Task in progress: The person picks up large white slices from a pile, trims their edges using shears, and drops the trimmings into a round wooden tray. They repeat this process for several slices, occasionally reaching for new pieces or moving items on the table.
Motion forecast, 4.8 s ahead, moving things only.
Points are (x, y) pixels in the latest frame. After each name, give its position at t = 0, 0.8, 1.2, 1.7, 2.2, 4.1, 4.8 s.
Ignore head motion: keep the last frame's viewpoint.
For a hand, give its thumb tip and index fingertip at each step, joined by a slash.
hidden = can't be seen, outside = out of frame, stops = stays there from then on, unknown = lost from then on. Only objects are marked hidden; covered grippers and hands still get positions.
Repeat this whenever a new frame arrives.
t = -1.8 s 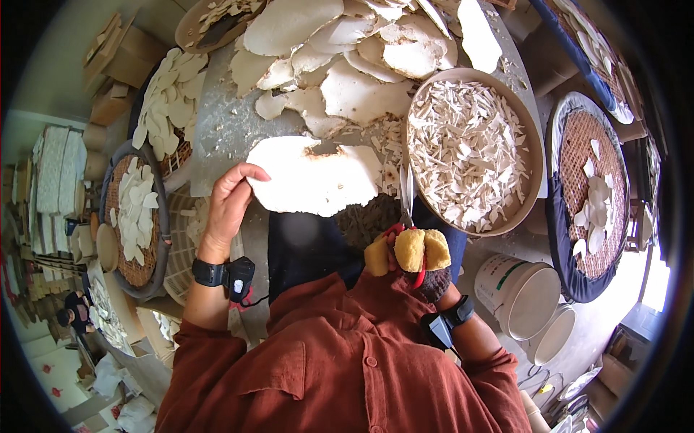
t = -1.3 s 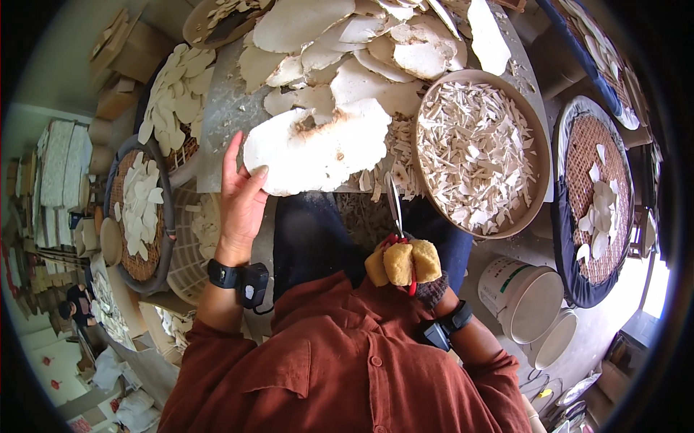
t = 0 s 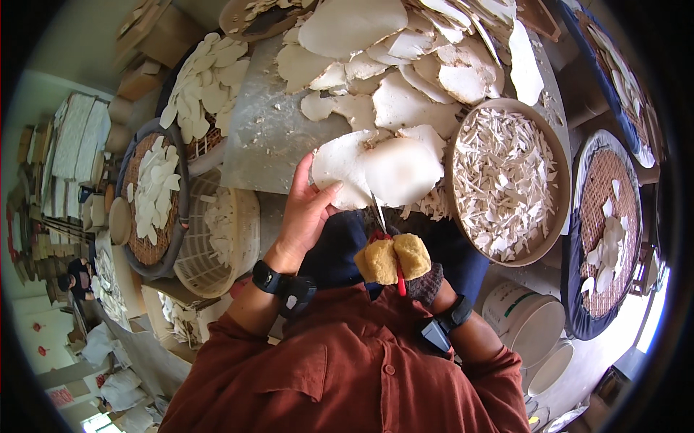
shears with yellow padded handles: (386, 233) (381, 227) (383, 239) (391, 248) (388, 235) stops
large white slice with brown notch: (378, 168) (379, 170) (375, 140) (379, 148) (377, 153) (398, 157) (398, 157)
left hand: (338, 183)/(321, 149) (338, 182)/(323, 151) (298, 158)/(306, 138) (330, 187)/(343, 167) (338, 184)/(318, 151) (342, 193)/(338, 167) (340, 184)/(339, 161)
right hand: (399, 243)/(379, 241) (394, 240)/(374, 238) (387, 253)/(374, 247) (388, 272)/(384, 258) (398, 242)/(387, 241) (377, 269)/(367, 242) (374, 260)/(371, 248)

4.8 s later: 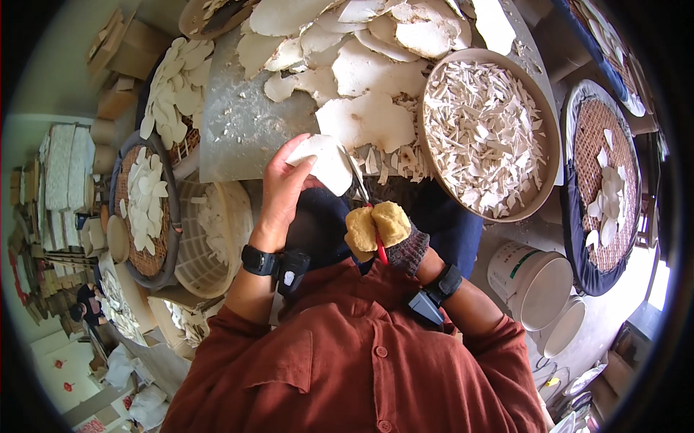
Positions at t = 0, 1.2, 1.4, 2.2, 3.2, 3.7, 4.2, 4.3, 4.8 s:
shears with yellow padded handles: (369, 204) (370, 207) (371, 205) (378, 231) (411, 217) (392, 213) (390, 212) (390, 212) (387, 207)
large white slice with brown notch: (365, 121) (365, 121) (365, 121) (365, 121) (317, 145) (332, 146) (329, 142) (327, 139) (347, 134)
palm-sized white slice piece: (323, 162) (336, 173) (335, 175) hidden hidden hidden hidden hidden hidden
left hand: (313, 159)/(310, 137) (332, 170)/(327, 145) (330, 170)/(327, 148) (327, 101)/(325, 96) (280, 153)/(278, 133) (321, 159)/(318, 138) (326, 161)/(315, 139) (322, 158)/(311, 137) (354, 161)/(345, 146)
right hand: (361, 232)/(355, 220) (361, 236)/(354, 227) (363, 250)/(354, 228) (382, 259)/(377, 246) (410, 233)/(400, 225) (405, 232)/(386, 221) (387, 246)/(374, 230) (387, 248)/(373, 232) (405, 215)/(385, 212)

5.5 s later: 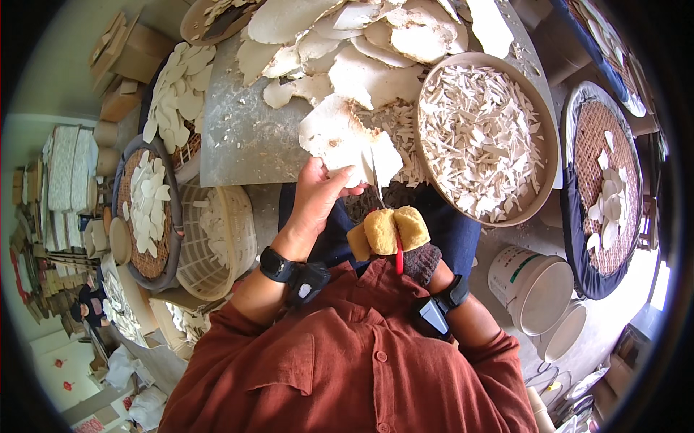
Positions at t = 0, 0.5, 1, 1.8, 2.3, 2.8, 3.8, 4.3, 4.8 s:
shears with yellow padded handles: (384, 208) (383, 207) (389, 220) (391, 219) (386, 207) (381, 196) (369, 194) (372, 196) (371, 207)
large white slice with brown notch: (347, 144) (345, 140) (350, 96) (359, 135) (361, 132) (363, 134) (359, 124) stops
left hand: (351, 164)/(348, 155) (347, 163)/(349, 153) (327, 132)/(326, 115) (316, 140)/(321, 139) (343, 151)/(337, 141) (348, 154)/(350, 149) (330, 167)/(331, 150) (323, 166)/(318, 150) (330, 166)/(324, 144)
right hand: (373, 247)/(363, 230) (375, 238)/(366, 224) (395, 222)/(383, 221) (406, 234)/(394, 230) (402, 217)/(385, 217) (382, 207)/(365, 208) (362, 222)/(351, 213) (368, 217)/(363, 210) (362, 236)/(363, 227)

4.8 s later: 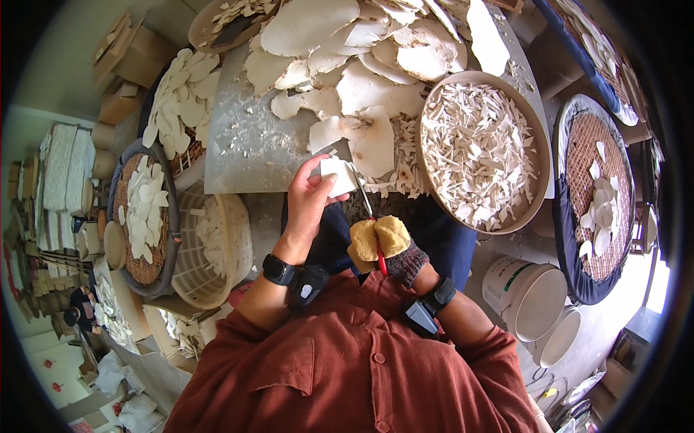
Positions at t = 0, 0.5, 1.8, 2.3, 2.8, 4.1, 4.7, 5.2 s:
shears with yellow padded handles: (372, 218) (374, 212) (363, 235) (363, 214) (359, 207) (357, 219) (363, 231) (386, 220)
small white slice piece: hidden hidden (326, 132) (332, 163) (326, 173) (323, 188) (326, 198) (198, 242)
left hand: (335, 177)/(329, 156) (341, 184)/(338, 164) (313, 140)/(306, 122) (325, 165)/(327, 154) (320, 170)/(323, 158) (316, 187)/(314, 168) (322, 194)/(323, 182) (198, 242)/(192, 235)
right hand: (363, 245)/(365, 236) (374, 225)/(359, 221) (361, 273)/(359, 252) (372, 221)/(357, 228) (353, 232)/(345, 223) (356, 241)/(344, 237) (361, 256)/(353, 250) (389, 241)/(379, 238)

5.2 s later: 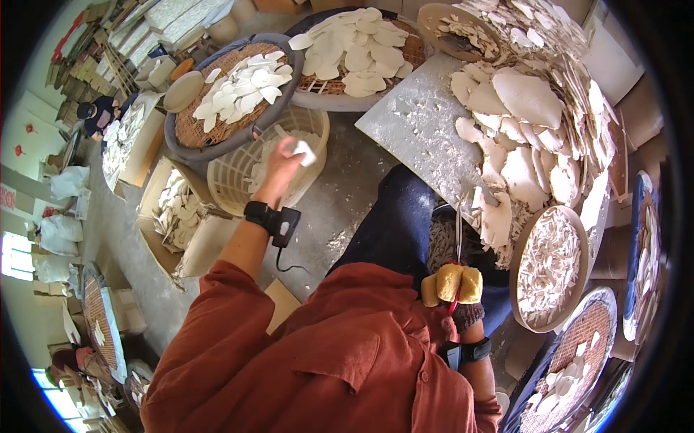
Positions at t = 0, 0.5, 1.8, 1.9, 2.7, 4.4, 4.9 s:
shears with yellow padded handles: (458, 263) (461, 263) (507, 269) (505, 267) (501, 267) (435, 253) (445, 251)
small narrow white slice piece: hidden hidden hidden hidden (349, 97) (434, 197) (453, 211)
left hand: (308, 152)/(304, 143) (388, 216)/(372, 206) (347, 100)/(347, 101) (350, 96)/(353, 96) (346, 99)/(346, 95) (433, 191)/(426, 181) (452, 209)/(454, 192)
right hand: (449, 279)/(441, 272) (439, 285)/(441, 275) (472, 250)/(468, 247) (472, 247)/(468, 244) (477, 251)/(473, 251) (415, 276)/(420, 268) (430, 266)/(427, 257)

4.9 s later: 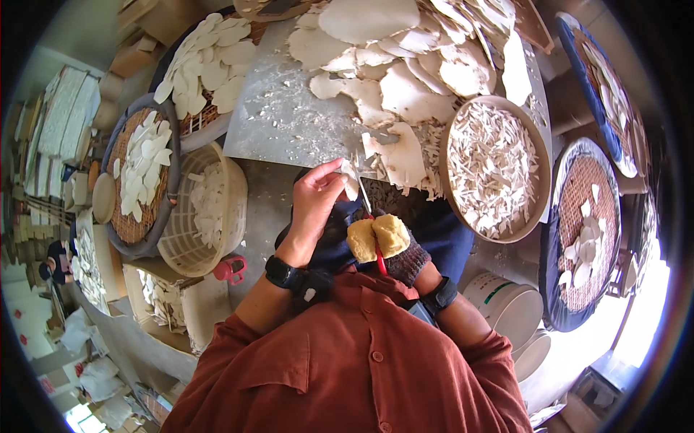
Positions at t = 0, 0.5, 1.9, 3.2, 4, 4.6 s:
shears with yellow padded handles: (371, 215) (368, 219) (375, 253) (382, 213) (383, 222) (391, 214)
large white slice with brown notch: (399, 156) (399, 156) (330, 102) (358, 142) (351, 160) (328, 125)
left hand: (346, 180)/(341, 160) (346, 182)/(345, 173) (309, 119)/(308, 113) (334, 162)/(325, 131) (332, 148)/(337, 143) (316, 137)/(314, 135)
right hand: (363, 238)/(357, 231) (359, 248)/(356, 237) (375, 268)/(373, 257) (395, 225)/(380, 219) (386, 254)/(376, 236) (399, 220)/(381, 220)

